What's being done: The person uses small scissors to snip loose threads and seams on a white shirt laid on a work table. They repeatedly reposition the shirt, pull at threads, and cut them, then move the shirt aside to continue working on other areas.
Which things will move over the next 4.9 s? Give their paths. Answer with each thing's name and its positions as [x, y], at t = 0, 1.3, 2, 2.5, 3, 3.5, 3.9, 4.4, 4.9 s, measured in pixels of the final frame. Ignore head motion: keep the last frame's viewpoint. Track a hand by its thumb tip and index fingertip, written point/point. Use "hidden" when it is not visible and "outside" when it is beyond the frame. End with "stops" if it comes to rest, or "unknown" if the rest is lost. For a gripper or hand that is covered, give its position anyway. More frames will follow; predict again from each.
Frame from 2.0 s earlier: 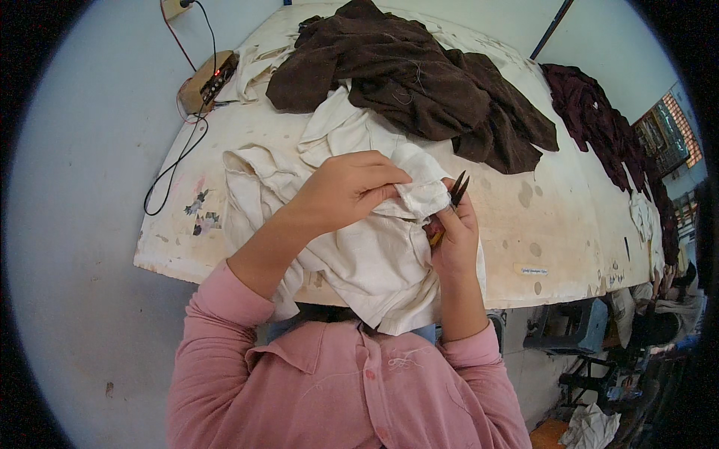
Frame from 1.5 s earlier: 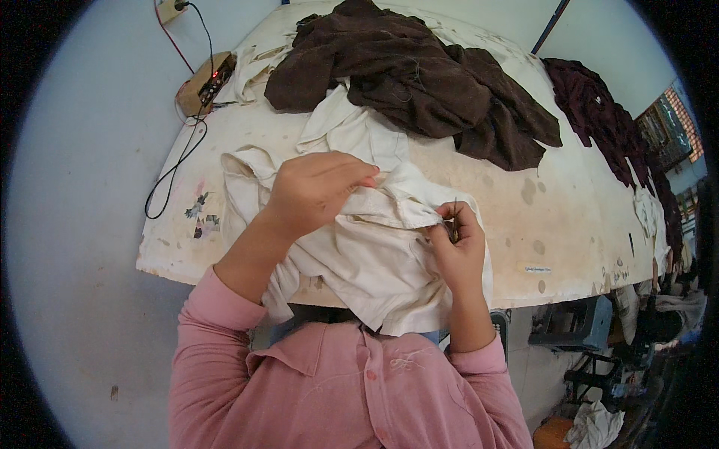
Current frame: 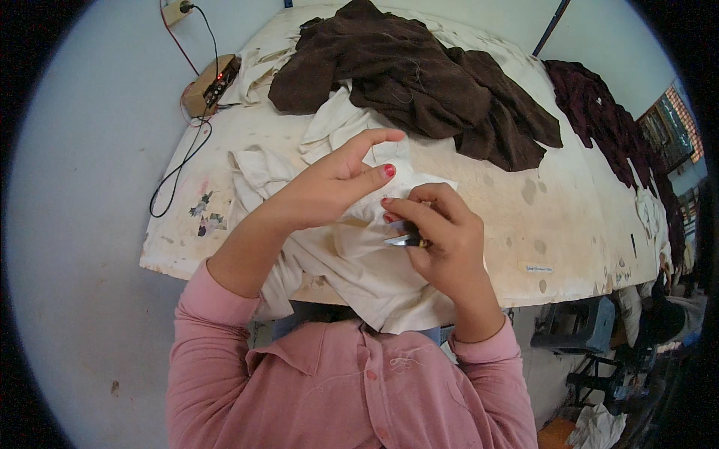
white shirt: [362, 238] [365, 241] [367, 238] [367, 241] [366, 237] [365, 234] [364, 232] [375, 244] [373, 232]
small black thread scissors: [407, 235] [426, 231] [432, 222] [421, 222] [427, 219] [412, 206] [476, 199] [472, 202] [462, 189]
left hand: [389, 173]/[401, 154] [372, 209]/[401, 193] [379, 203]/[400, 191] [396, 212]/[404, 193] [395, 198]/[401, 178] [390, 188]/[397, 174] [377, 195]/[395, 167] [380, 226]/[380, 194] [381, 199]/[373, 167]
right hand: [405, 229]/[395, 202] [423, 244]/[430, 211] [428, 233]/[430, 208] [421, 236]/[423, 208] [426, 231]/[433, 200] [416, 216]/[421, 189] [457, 197]/[479, 172] [445, 199]/[456, 191] [431, 192]/[433, 186]

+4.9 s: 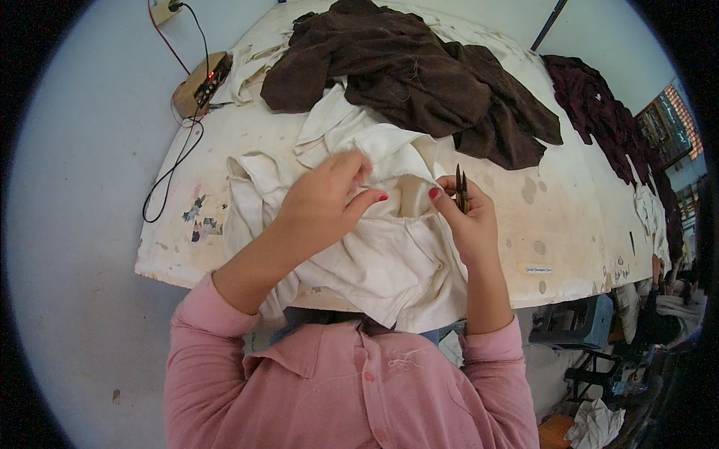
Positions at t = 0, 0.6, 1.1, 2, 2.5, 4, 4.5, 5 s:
white shirt: [371, 236] [372, 227] [371, 239] [370, 251] [373, 252] [369, 241] [381, 228] [341, 220]
small black thread scissors: [462, 191] [459, 209] [475, 200] [449, 206] [446, 197] [426, 219] [500, 203] [428, 228]
left hand: [378, 202]/[370, 169] [384, 158]/[389, 161] [397, 187]/[399, 177] [404, 218]/[409, 200] [409, 206]/[411, 205] [406, 198]/[416, 173] [330, 202]/[340, 168] [279, 120]/[266, 97]
right hand: [430, 195]/[432, 188] [435, 209]/[438, 203] [454, 199]/[456, 194] [419, 225]/[426, 178] [419, 217]/[425, 179] [430, 233]/[432, 207] [477, 207]/[483, 193] [414, 234]/[428, 200]

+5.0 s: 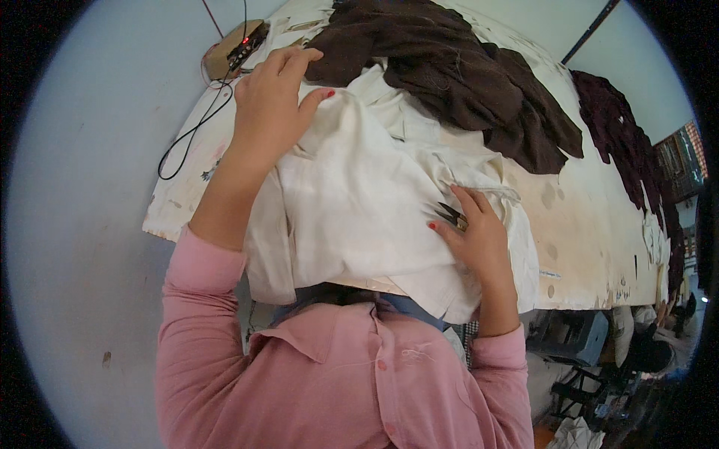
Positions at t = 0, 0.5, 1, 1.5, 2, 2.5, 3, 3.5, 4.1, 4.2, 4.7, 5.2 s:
white shirt: [371, 196] [363, 216] [359, 210] [353, 173] [403, 187] [403, 181] [402, 188] [411, 195] [416, 213] [420, 218] [436, 224] [422, 229]
small black thread scissors: [453, 217] [494, 219] [384, 153] [482, 110] [474, 190] [426, 211] [423, 246] [529, 220] [456, 216] [450, 210] [485, 216] [444, 236]
left hand: [322, 87]/[312, 63] [237, 212]/[227, 187] [243, 186]/[238, 174] [223, 140]/[217, 127] [359, 204]/[359, 125] [368, 196]/[378, 184] [349, 212]/[359, 201] [276, 168]/[282, 144] [393, 229]/[402, 201] [410, 257]/[423, 200] [422, 229]/[427, 212] [420, 220]/[422, 218]
right hand: [439, 221]/[455, 190] [479, 231]/[486, 207] [380, 160]/[374, 135] [456, 107]/[458, 92] [440, 190]/[449, 173] [422, 207]/[424, 182] [419, 226]/[419, 213] [513, 214]/[523, 187] [456, 220]/[450, 200] [446, 218]/[443, 198] [466, 217]/[464, 197] [447, 250]/[448, 226]

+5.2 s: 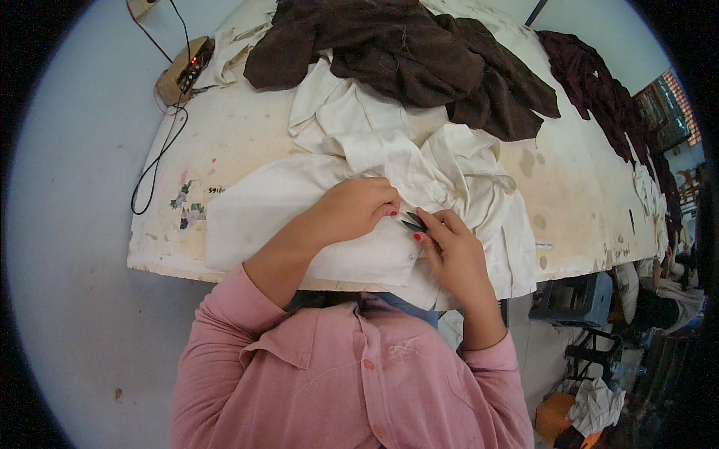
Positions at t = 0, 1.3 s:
white shirt: [393, 219] [379, 211]
left hand: [389, 210]/[392, 208] [347, 227]/[342, 220]

